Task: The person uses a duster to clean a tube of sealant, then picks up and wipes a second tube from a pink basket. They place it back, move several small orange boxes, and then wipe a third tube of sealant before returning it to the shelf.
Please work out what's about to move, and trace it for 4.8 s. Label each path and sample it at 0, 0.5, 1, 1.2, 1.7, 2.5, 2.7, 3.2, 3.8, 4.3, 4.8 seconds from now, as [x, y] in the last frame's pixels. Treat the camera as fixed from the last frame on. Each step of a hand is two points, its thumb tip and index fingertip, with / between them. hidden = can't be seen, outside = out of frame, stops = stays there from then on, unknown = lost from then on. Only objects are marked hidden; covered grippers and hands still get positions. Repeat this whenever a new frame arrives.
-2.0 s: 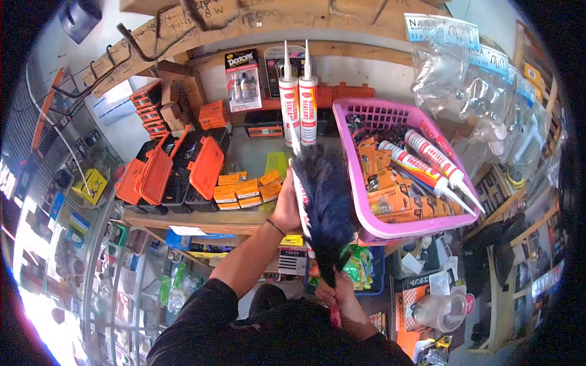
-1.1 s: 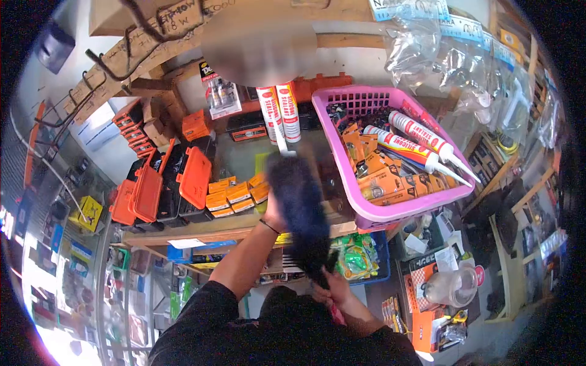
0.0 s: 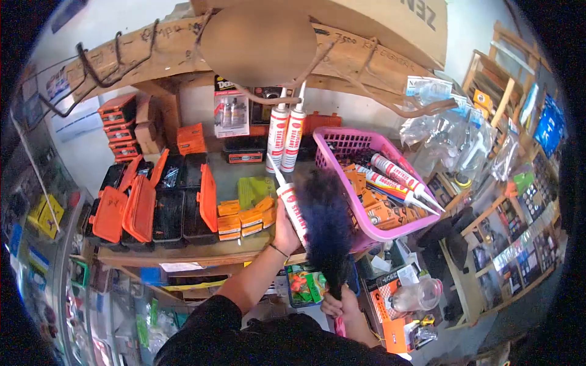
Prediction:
dark feather duster with pink handle: [328, 238] [326, 226] [329, 230] [294, 261] [294, 248] [303, 242] [331, 230] [302, 241] [301, 250] [328, 218] [319, 224]
white silicone sealant tube: [294, 214] [300, 220] [302, 224] [299, 219] [298, 216] [297, 218] [303, 221] [293, 216] [299, 212] [303, 221] [298, 222]
left hand: [284, 201]/[304, 198] [283, 196]/[304, 193] [283, 199]/[307, 190] [283, 209]/[304, 204] [281, 207]/[300, 202] [285, 207]/[302, 204] [285, 197]/[306, 197] [285, 210]/[302, 210] [282, 206]/[301, 201] stops
right hand: [337, 281]/[326, 291] [346, 266]/[341, 282] [351, 265]/[345, 277] [335, 282]/[326, 284] [333, 273]/[332, 284] [327, 284]/[322, 292] [347, 267]/[344, 275] [334, 278]/[331, 288] [340, 280]/[339, 287] [350, 253]/[348, 266] [342, 263]/[339, 273]

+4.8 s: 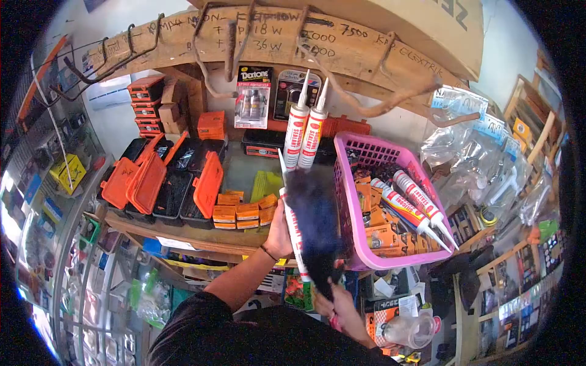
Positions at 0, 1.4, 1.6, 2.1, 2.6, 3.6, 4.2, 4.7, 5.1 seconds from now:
dark feather duster with pink handle: [316, 233] [303, 244] [316, 238] [296, 248] [304, 246] [297, 251] [330, 238] [287, 253] [322, 244]
right hand: [329, 280]/[324, 290] [329, 285]/[326, 295] [333, 282]/[329, 291] [316, 293]/[309, 301] [324, 293]/[313, 300] [329, 286]/[329, 299] [344, 281]/[334, 287] [309, 294]/[307, 303] [322, 293]/[310, 296]

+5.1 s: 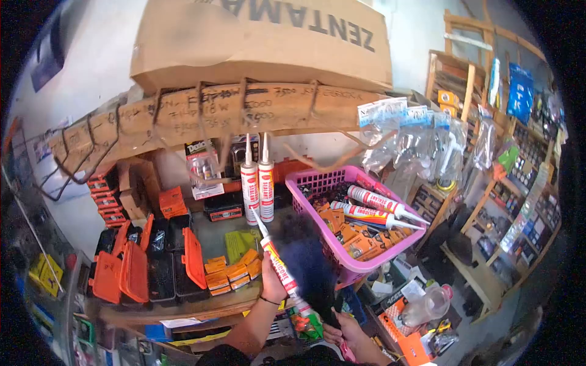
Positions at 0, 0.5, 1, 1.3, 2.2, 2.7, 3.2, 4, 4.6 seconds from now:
dark feather duster with pink handle: [311, 273] [289, 296] [301, 280] [306, 269] [302, 271] [302, 275] [301, 279] [309, 277] [317, 261]
right hand: [331, 311]/[323, 318] [330, 314]/[325, 324] [334, 311]/[332, 322] [336, 301]/[331, 314] [331, 303]/[324, 315] [336, 309]/[328, 321] [334, 311]/[326, 324] [343, 307]/[343, 320] [346, 293]/[342, 304]

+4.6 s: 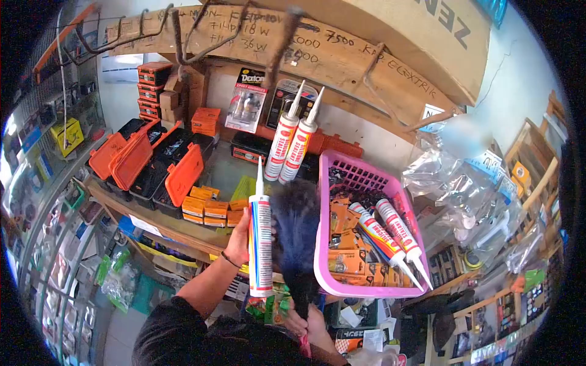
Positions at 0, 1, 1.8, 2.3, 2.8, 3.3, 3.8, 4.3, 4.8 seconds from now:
dark feather duster with pink handle: [299, 249] [278, 263] [277, 257] [286, 260] [279, 257] [269, 258] [271, 260] [297, 262] [263, 258]
white silicone sealant tube: [260, 238] [252, 248] [253, 242] [255, 241] [253, 239] [258, 237] [259, 237] [264, 247] [257, 240]
left hand: [246, 209]/[267, 213] [245, 206]/[268, 208] [248, 206]/[274, 211] [246, 208]/[267, 212] [247, 205]/[269, 210] [251, 217]/[263, 221] [261, 217]/[276, 219] [260, 217]/[276, 218] [254, 210]/[278, 217]
right hand: [303, 299]/[291, 307] [278, 312]/[262, 322] [277, 308]/[258, 313] [287, 306]/[268, 312] [288, 308]/[268, 320] [281, 311]/[264, 319] [283, 310]/[263, 317] [296, 310]/[277, 317] [272, 309]/[266, 321]

